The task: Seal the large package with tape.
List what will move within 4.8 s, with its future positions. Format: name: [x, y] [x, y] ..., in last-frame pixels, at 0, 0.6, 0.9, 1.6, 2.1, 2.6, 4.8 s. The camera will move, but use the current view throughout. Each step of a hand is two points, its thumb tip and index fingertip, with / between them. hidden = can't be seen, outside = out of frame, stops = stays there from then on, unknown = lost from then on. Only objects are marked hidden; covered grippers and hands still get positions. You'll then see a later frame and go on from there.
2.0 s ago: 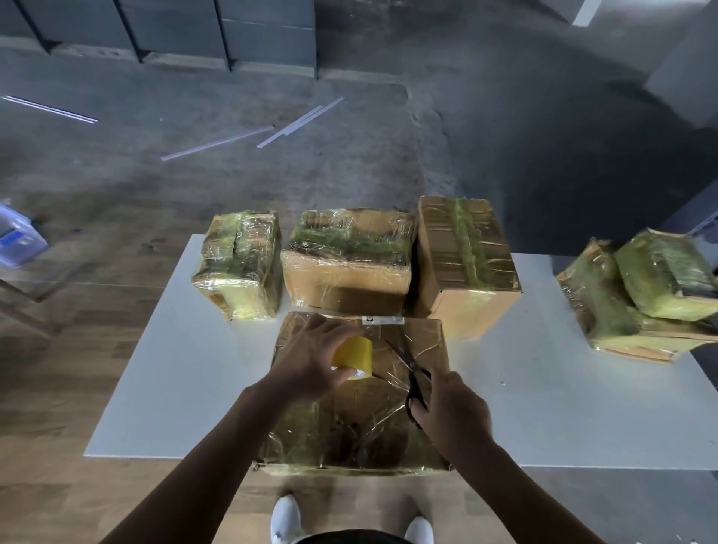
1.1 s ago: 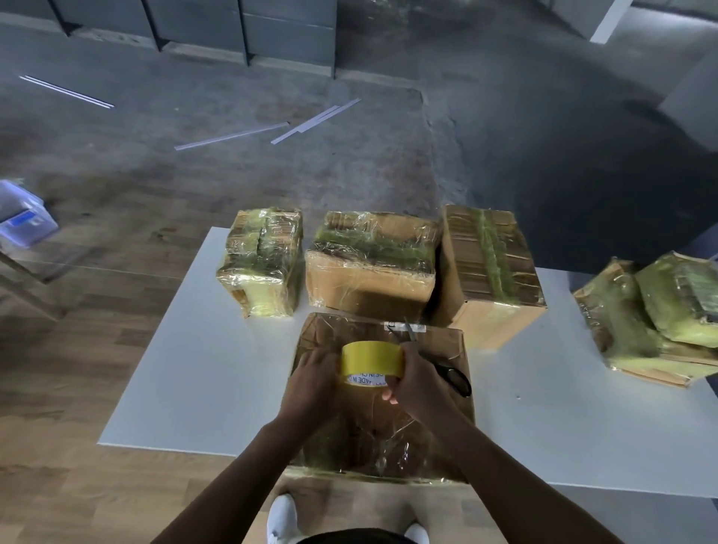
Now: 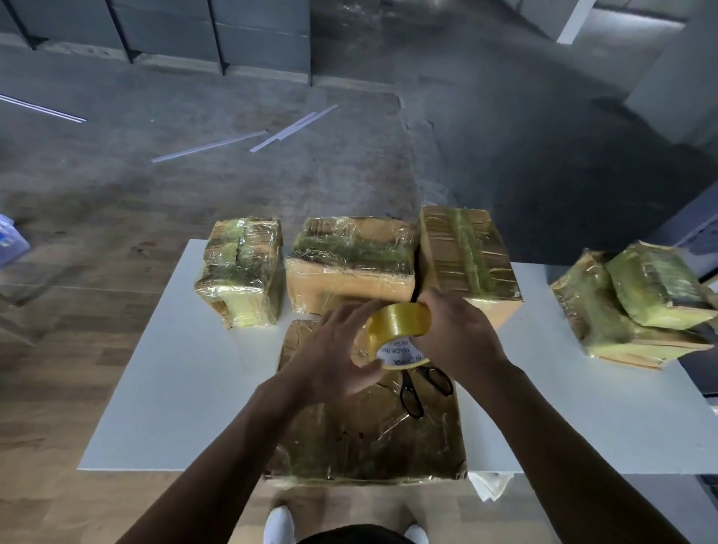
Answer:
yellow tape roll: [398, 335] [382, 320] [380, 319] [390, 321] [415, 337] [425, 349] [512, 376]
black-handled scissors: [416, 381] [409, 379] [415, 374] [433, 417] [432, 429] [410, 424] hidden
left hand: [386, 362]/[379, 295] [376, 321]/[362, 302] [374, 317]/[358, 303] [395, 316]/[379, 295] [420, 339]/[408, 308] [436, 358]/[431, 325] [503, 364]/[492, 366]
right hand: [403, 327]/[417, 300] [405, 382]/[421, 359] [415, 388]/[427, 375] [427, 424]/[438, 438] [413, 429]/[434, 453] [389, 422]/[408, 456] unknown

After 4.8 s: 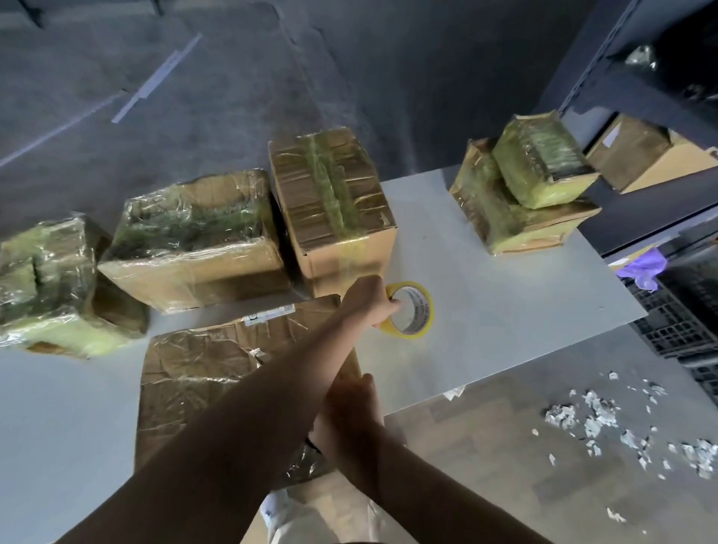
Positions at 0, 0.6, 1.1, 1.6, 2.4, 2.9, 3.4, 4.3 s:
yellow tape roll: [406, 310] [382, 287] [398, 286] [394, 312] [386, 322] [393, 321] stops
black-handled scissors: hidden [341, 366] [427, 351] [424, 320] [402, 290] [427, 315] stops
left hand: [394, 300]/[381, 308] [373, 276]/[353, 275] [387, 272]/[370, 279] [384, 298]/[364, 284] [372, 285]/[369, 280] [181, 345]/[200, 341] [208, 413]/[203, 387] [248, 411]/[244, 372]

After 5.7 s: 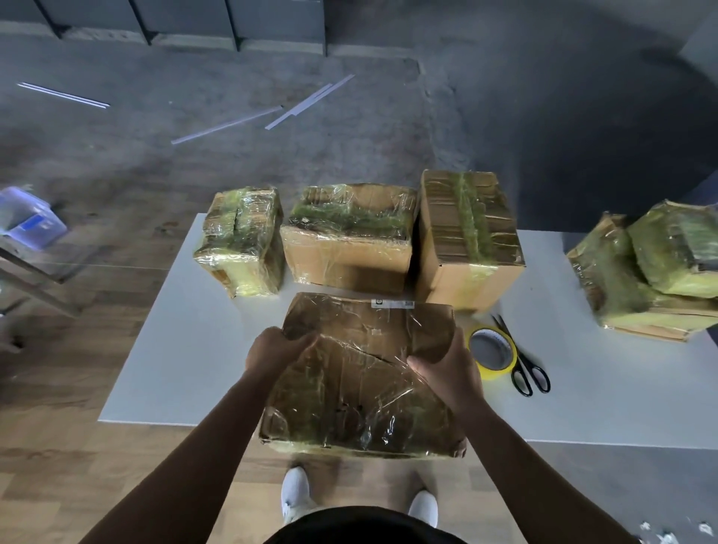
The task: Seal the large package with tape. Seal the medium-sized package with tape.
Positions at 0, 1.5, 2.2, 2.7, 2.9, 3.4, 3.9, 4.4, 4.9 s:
large flat cardboard box with white label: [363, 376] [564, 180] [605, 227] [574, 253] [568, 261] [555, 264] stops
medium cardboard box with taped centre seam: [469, 236] [469, 236] [469, 236] [469, 236] [469, 236] [469, 236] [469, 236] [468, 236] [464, 284]
left hand: [318, 335]/[297, 353] [505, 216]/[493, 216] [560, 273]/[569, 266] [541, 294]/[537, 282] [546, 300]/[548, 287] [543, 309]/[540, 296] [488, 273]/[490, 258] [442, 254]/[434, 251] [444, 288]/[408, 276]
right hand: [406, 358]/[451, 324] [677, 254]/[669, 247] [701, 272]/[701, 280] [649, 285]/[638, 297] [640, 290]/[634, 298] [595, 314]/[586, 316] [534, 281]/[526, 284] [505, 257]/[502, 256] [497, 280]/[505, 316]

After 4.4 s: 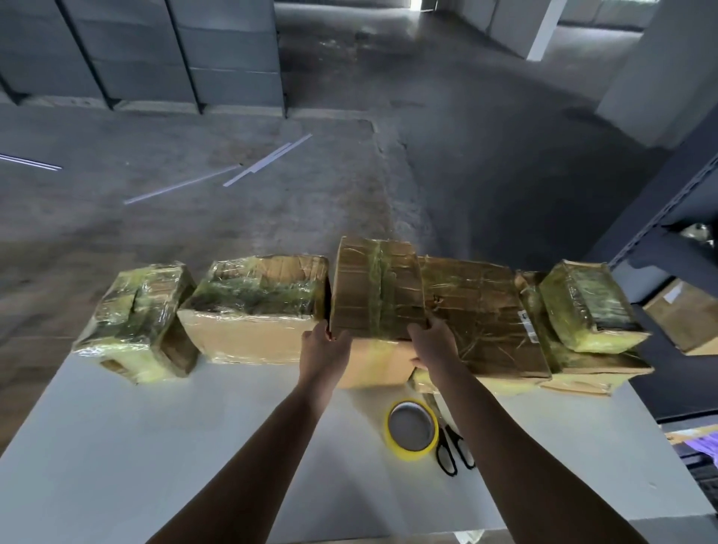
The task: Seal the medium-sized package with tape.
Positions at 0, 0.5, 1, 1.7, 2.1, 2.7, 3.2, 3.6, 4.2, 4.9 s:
yellow tape roll: [411, 428] [411, 428] [411, 428] [411, 428] [411, 428] [411, 428] [411, 428] [411, 428] [411, 428] [406, 448]
medium cardboard box with taped centre seam: [377, 306] [370, 360] [346, 377] [272, 405] [250, 413] [230, 421] stops
left hand: [342, 332]/[338, 327] [342, 370]/[309, 356] [291, 413]/[282, 394] [223, 392]/[220, 375] [200, 392]/[211, 383] [244, 448]/[252, 422] [232, 458]/[239, 430] [243, 466]/[248, 446] [379, 506]/[391, 483] [401, 471]/[399, 455]
right hand: [411, 328]/[412, 325] [399, 356]/[413, 393] [370, 378]/[396, 301] [311, 395]/[337, 337] [269, 410]/[266, 359] [254, 392]/[273, 363] [256, 384]/[275, 375] [261, 384]/[272, 358] [395, 416]/[391, 416] [435, 446]/[442, 428]

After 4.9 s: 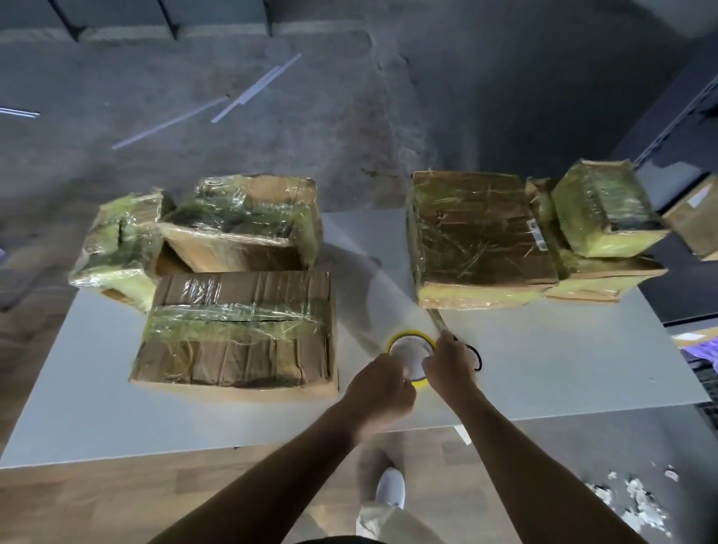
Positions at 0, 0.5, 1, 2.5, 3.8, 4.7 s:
yellow tape roll: [411, 358] [367, 296] [304, 279] [290, 284] [265, 301] [255, 305]
left hand: [404, 372]/[402, 360] [356, 311]/[342, 270] [256, 296]/[267, 282] [232, 292]/[234, 277] [186, 287]/[234, 289] [212, 303]/[222, 276]
right hand: [438, 353]/[445, 338] [386, 297]/[391, 268] [292, 277]/[306, 244] [278, 302]/[274, 264] [266, 291]/[227, 259] [209, 324]/[209, 288]

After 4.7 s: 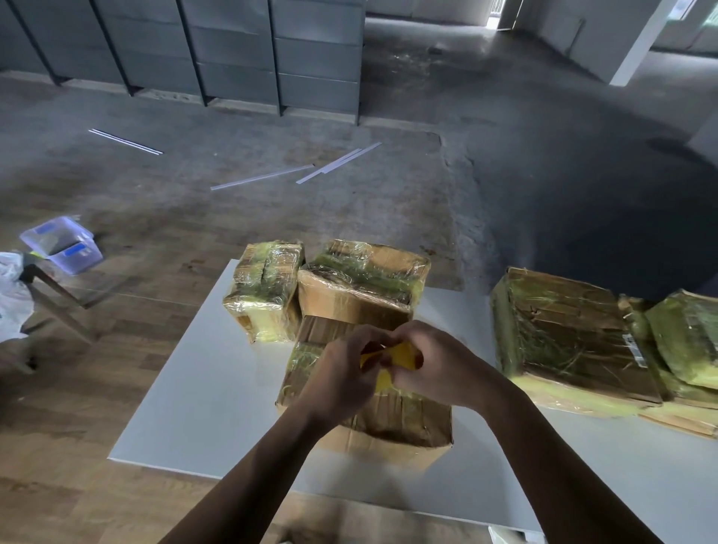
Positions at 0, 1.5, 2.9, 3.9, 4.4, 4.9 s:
yellow tape roll: [394, 361] [457, 190] [376, 284] [412, 305] [411, 329] [417, 332]
left hand: [383, 354]/[395, 333] [456, 167]/[467, 160] [348, 258]/[354, 253] [385, 290]/[386, 284] [394, 327]/[410, 316] [405, 324]/[411, 318]
right hand: [383, 372]/[382, 341] [471, 174]/[458, 185] [365, 302]/[380, 261] [411, 331]/[419, 289] [435, 328]/[399, 292] [438, 324]/[401, 296]

